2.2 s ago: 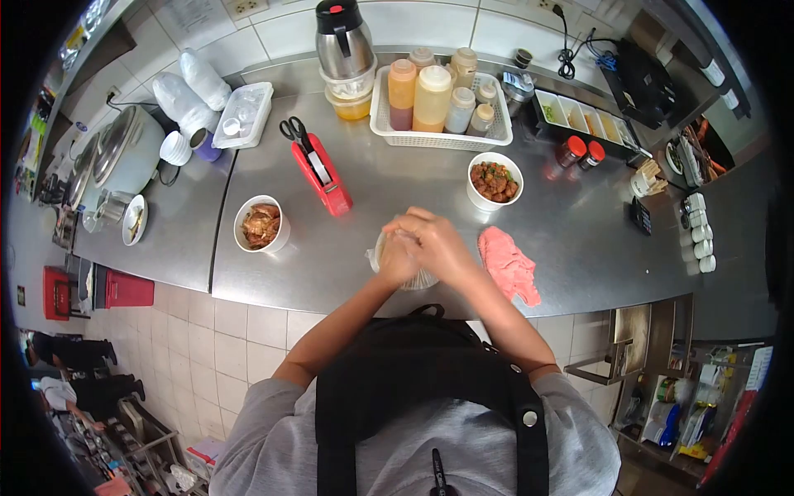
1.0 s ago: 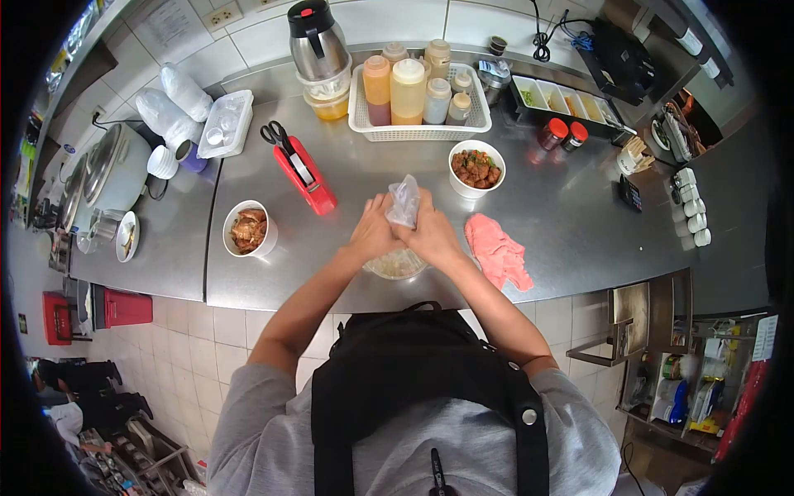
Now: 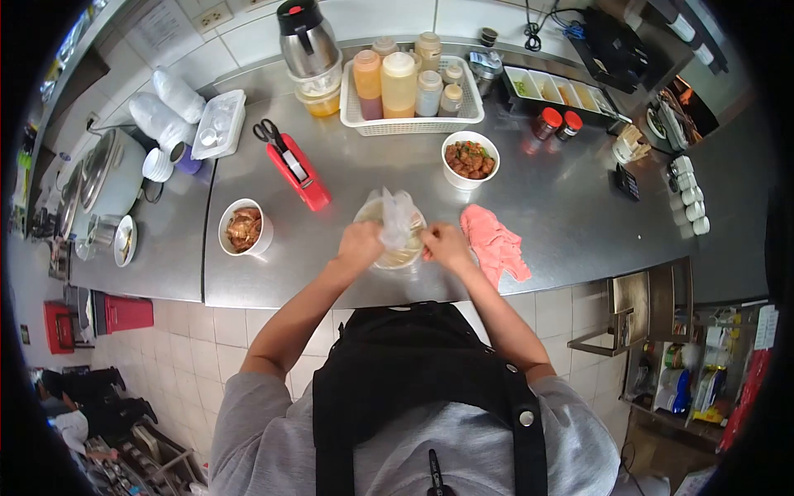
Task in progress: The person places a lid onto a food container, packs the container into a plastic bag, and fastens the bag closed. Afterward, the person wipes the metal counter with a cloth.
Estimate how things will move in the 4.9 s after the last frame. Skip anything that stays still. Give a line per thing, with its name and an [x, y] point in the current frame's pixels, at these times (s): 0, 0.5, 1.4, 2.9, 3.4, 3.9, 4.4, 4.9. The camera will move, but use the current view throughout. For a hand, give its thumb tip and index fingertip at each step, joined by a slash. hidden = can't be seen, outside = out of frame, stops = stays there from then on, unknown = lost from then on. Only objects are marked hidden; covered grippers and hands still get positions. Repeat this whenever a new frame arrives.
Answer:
clear plastic bag: [393, 228] [413, 218] [376, 241] [385, 235] stops
round lidded food container: [390, 233] [412, 228] [381, 229] stops
left hand: [381, 235]/[380, 233] [359, 228]/[353, 229] [386, 241]/[386, 229] [396, 247]/[402, 239] [393, 252]/[395, 252] [398, 258]/[392, 258] [391, 254]/[392, 246] [382, 248]/[387, 244]
right hand: [419, 228]/[421, 238] [332, 256]/[329, 250] [395, 234]/[396, 220] [401, 229]/[396, 208] [409, 256]/[413, 270] [391, 279]/[400, 282] [402, 238]/[399, 233] [390, 219]/[379, 214]

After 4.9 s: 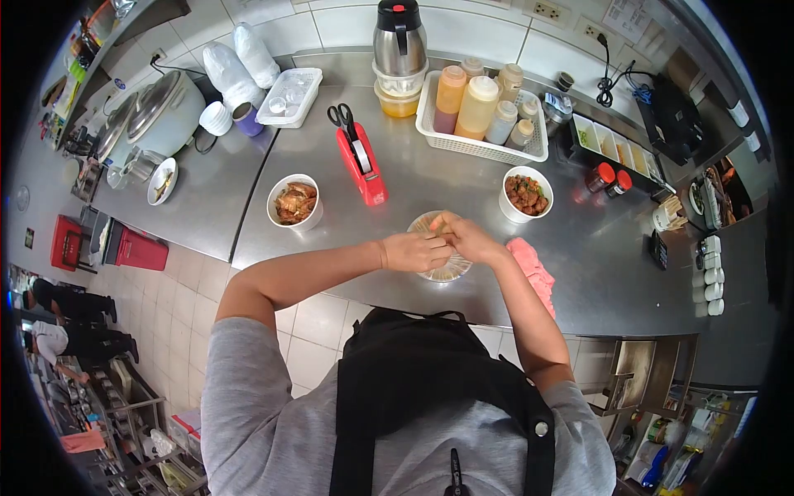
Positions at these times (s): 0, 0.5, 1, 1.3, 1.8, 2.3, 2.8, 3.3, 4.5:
left hand: [433, 257]/[439, 254] [435, 257]/[429, 252] [432, 254]/[429, 253] [439, 253]/[436, 260] [442, 248]/[439, 257] [448, 249]/[450, 244] [449, 254]/[449, 248] [445, 256]/[444, 249] [268, 206]/[259, 203]
right hand: [446, 232]/[438, 225] [444, 253]/[449, 243] [438, 258]/[446, 243] [440, 257]/[448, 245] [446, 254]/[447, 250] [455, 251]/[455, 256] [458, 250]/[458, 262] [447, 254]/[446, 245] [453, 259]/[458, 251]

